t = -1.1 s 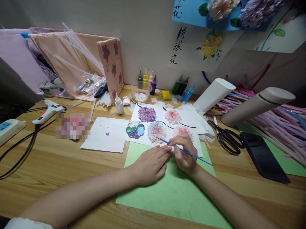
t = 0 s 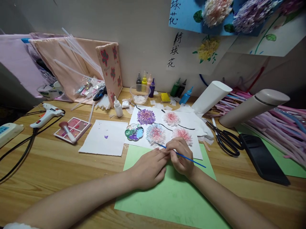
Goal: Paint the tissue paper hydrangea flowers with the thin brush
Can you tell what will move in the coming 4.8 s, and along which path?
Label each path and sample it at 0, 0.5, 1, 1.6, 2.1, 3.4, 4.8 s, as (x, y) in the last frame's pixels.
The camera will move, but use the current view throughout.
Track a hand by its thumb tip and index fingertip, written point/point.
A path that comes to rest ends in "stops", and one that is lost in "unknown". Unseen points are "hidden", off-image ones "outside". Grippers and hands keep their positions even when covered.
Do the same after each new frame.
thin blue paintbrush: (181, 155) (182, 154) (179, 153) (181, 156) (176, 154) (158, 145) (184, 152)
left hand: (167, 169)/(173, 162) (167, 170)/(174, 160) (167, 170)/(174, 160) (167, 169)/(173, 163) (166, 169)/(171, 164) (166, 170)/(167, 164) (167, 170)/(172, 154)
right hand: (173, 151)/(168, 153) (173, 149)/(168, 152) (172, 149)/(167, 152) (171, 152)/(167, 154) (169, 150)/(164, 149) (157, 146)/(149, 142) (175, 148)/(171, 149)

